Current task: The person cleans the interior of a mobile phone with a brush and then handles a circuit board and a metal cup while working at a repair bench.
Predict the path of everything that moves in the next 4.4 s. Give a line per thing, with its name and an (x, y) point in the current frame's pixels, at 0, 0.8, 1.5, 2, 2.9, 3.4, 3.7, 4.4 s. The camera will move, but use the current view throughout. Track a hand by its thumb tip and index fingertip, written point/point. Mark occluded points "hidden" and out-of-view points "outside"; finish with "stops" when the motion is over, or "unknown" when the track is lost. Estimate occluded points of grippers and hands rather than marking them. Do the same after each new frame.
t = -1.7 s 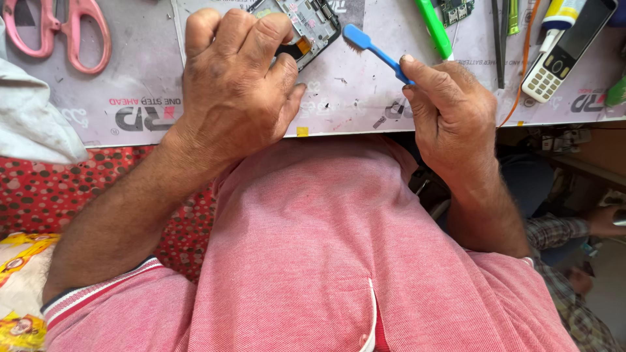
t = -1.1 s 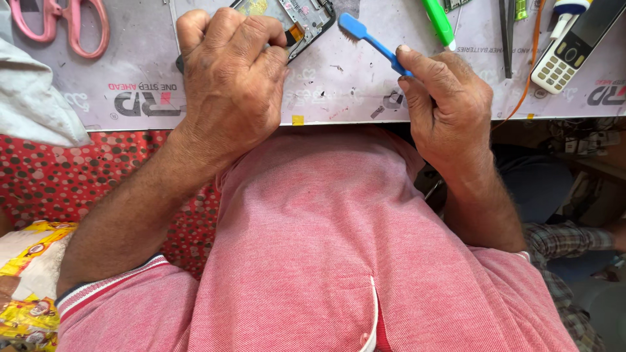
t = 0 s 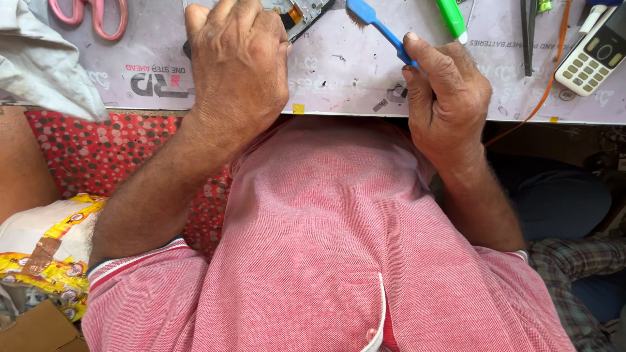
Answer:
blue cleaning brush: (386, 33) (364, 65) (343, 61) (301, 74) (338, 52) (345, 48) (340, 29) (322, 40)
opened smartphone chassis: (274, 8) (267, 24) (241, 43) (230, 42) (241, 23) (238, 20) (236, 17) (222, 19)
left hand: (282, 51)/(278, 48) (281, 69)/(289, 61) (189, 112)/(178, 94) (207, 101)/(198, 91) (255, 62)/(259, 42) (267, 63)/(272, 45) (272, 69)/(276, 46) (266, 61)/(272, 36)
right hand: (404, 64)/(412, 44) (388, 88)/(388, 70) (368, 82)/(362, 68) (333, 90)/(318, 75) (365, 73)/(357, 54) (367, 73)/(366, 52) (371, 59)/(362, 35) (349, 65)/(342, 42)

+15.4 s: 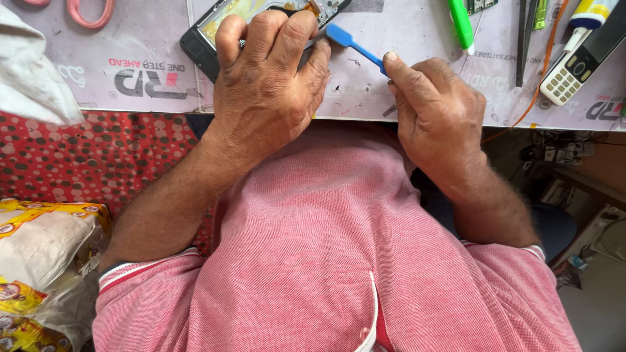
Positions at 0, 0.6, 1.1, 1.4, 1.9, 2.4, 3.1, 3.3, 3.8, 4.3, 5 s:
blue cleaning brush: (366, 54) (361, 53) (365, 45) (388, 39) (365, 58) (361, 54) (376, 44) (377, 8) (368, 65) (375, 29) outside
opened smartphone chassis: (261, 15) (258, 16) (256, 11) (260, 10) (258, 9) (256, 13) (259, 12) (259, 8) (262, 5) (282, 2) (282, 6)
left hand: (312, 73)/(317, 44) (309, 70)/(315, 44) (309, 71)/(314, 42) (306, 74)/(313, 49) (306, 75)/(310, 45) (306, 78)/(310, 46) (308, 75)/(314, 49) (304, 74)/(312, 62) (305, 65)/(312, 58) (308, 51)/outside (306, 52)/outside
right hand: (391, 83)/(391, 62) (388, 80)/(384, 58) (394, 80)/(388, 60) (412, 74)/(415, 52) (392, 83)/(392, 61) (391, 84)/(391, 60) (405, 72)/(404, 53) (404, 49)/(407, 26) (400, 85)/(400, 66) (395, 56)/(396, 29) (372, 18)/outside

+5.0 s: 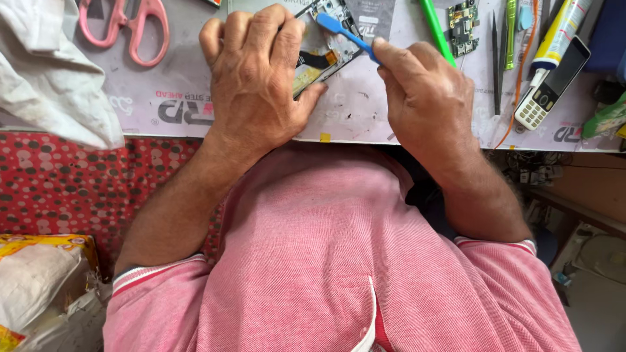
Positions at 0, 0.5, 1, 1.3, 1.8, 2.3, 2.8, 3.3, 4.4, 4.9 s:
blue cleaning brush: (356, 40) (351, 35) (352, 29) (382, 23) (373, 24) (377, 21) (377, 24) (391, 26) (371, 30) (364, 38)
left hand: (316, 87)/(295, 29) (319, 84)/(296, 34) (320, 85)/(295, 35) (320, 86)/(295, 37) (318, 84)/(294, 35) (319, 84)/(296, 32) (316, 87)/(294, 39) (318, 88)/(294, 44) stops
right hand: (370, 61)/(369, 41) (375, 60)/(373, 39) (375, 55)/(376, 34) (390, 42)/(390, 26) (393, 55)/(391, 32) (395, 50)/(390, 26) (389, 40)/(383, 19) (410, 55)/(411, 31) (395, 56)/(393, 37) (386, 66)/(384, 46)

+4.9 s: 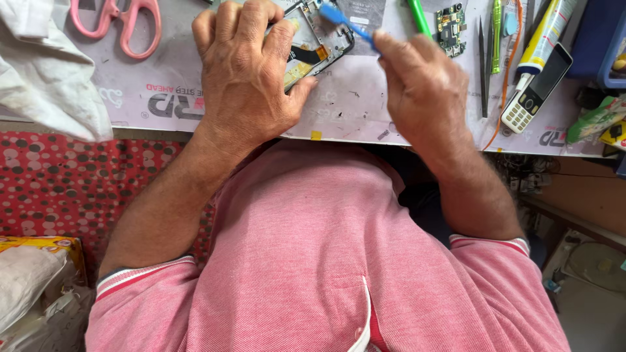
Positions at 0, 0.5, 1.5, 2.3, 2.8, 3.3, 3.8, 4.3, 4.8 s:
blue cleaning brush: (360, 32) (370, 19) (380, 51) (375, 56) (375, 53) (373, 55) stops
right hand: (381, 61)/(380, 41) (391, 51)/(391, 31) (399, 80)/(398, 60) (397, 87)/(398, 65) (395, 83)/(395, 64) (391, 84)/(393, 66) stops

